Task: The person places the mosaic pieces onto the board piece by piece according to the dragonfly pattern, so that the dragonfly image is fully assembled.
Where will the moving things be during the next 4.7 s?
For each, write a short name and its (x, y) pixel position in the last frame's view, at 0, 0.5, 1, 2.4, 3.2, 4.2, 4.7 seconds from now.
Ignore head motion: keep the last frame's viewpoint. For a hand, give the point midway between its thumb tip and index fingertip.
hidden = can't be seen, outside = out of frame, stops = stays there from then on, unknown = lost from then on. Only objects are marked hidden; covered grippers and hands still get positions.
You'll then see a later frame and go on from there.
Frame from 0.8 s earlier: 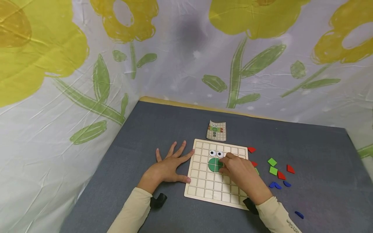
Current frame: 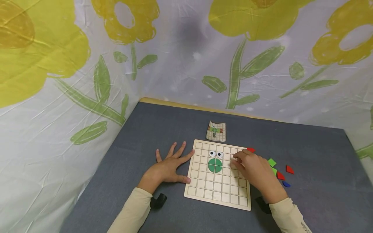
light green square piece: (272, 162) (272, 162) (272, 161) (267, 161) (222, 155) (203, 159) (203, 159)
right hand: (228, 161) (244, 155) (261, 161) (260, 162) (218, 156) (200, 158) (200, 159)

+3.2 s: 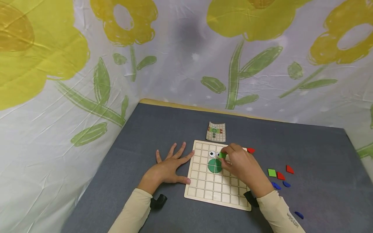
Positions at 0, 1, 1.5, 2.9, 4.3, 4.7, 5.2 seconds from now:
light green square piece: (222, 155) (203, 159) stops
red quarter-circle piece: (251, 150) (251, 150) (251, 150) hidden (252, 149) (250, 147) (225, 148)
right hand: (218, 156) (200, 159) (200, 160) (232, 149) (247, 151) (243, 150) (220, 151)

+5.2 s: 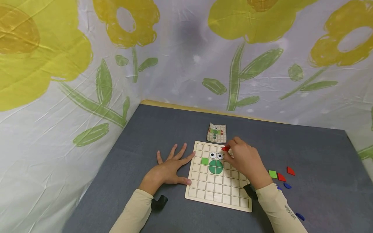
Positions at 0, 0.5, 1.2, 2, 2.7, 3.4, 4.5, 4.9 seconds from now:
red quarter-circle piece: (226, 149) (205, 154) (198, 159) stops
right hand: (221, 152) (202, 155) (194, 159) (193, 160) (205, 158) (244, 160) (249, 175) (250, 170)

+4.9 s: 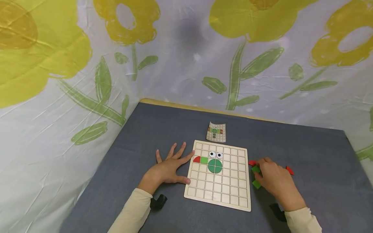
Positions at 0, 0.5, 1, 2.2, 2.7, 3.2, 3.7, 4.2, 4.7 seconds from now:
light green square piece: (256, 169) (256, 167) (238, 161) (202, 166) stops
right hand: (250, 170) (250, 167) (233, 162) (200, 166) (199, 167) (198, 167) (199, 168) (203, 166) (221, 162)

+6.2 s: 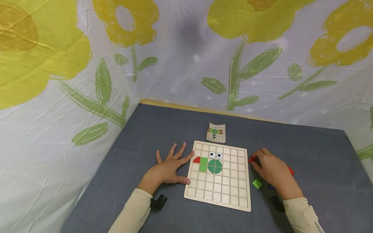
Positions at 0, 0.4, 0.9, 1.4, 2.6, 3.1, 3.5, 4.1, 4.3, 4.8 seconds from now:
red quarter-circle piece: (252, 159) (252, 159) (248, 156) (224, 155) (196, 166) stops
right hand: (247, 161) (247, 161) (243, 159) (221, 158) (192, 164) (191, 165) (191, 165) (192, 166) (192, 165) (203, 166)

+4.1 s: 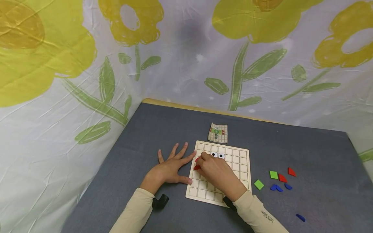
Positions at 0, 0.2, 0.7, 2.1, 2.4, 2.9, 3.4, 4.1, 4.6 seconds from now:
light green square piece: (273, 175) (273, 175) (273, 175) (273, 175) (273, 173) (274, 173) (272, 173) (269, 171) (260, 168)
right hand: (194, 166) (194, 165) (205, 166) (265, 169) (266, 173) (266, 175) (266, 175) (263, 172) (254, 168)

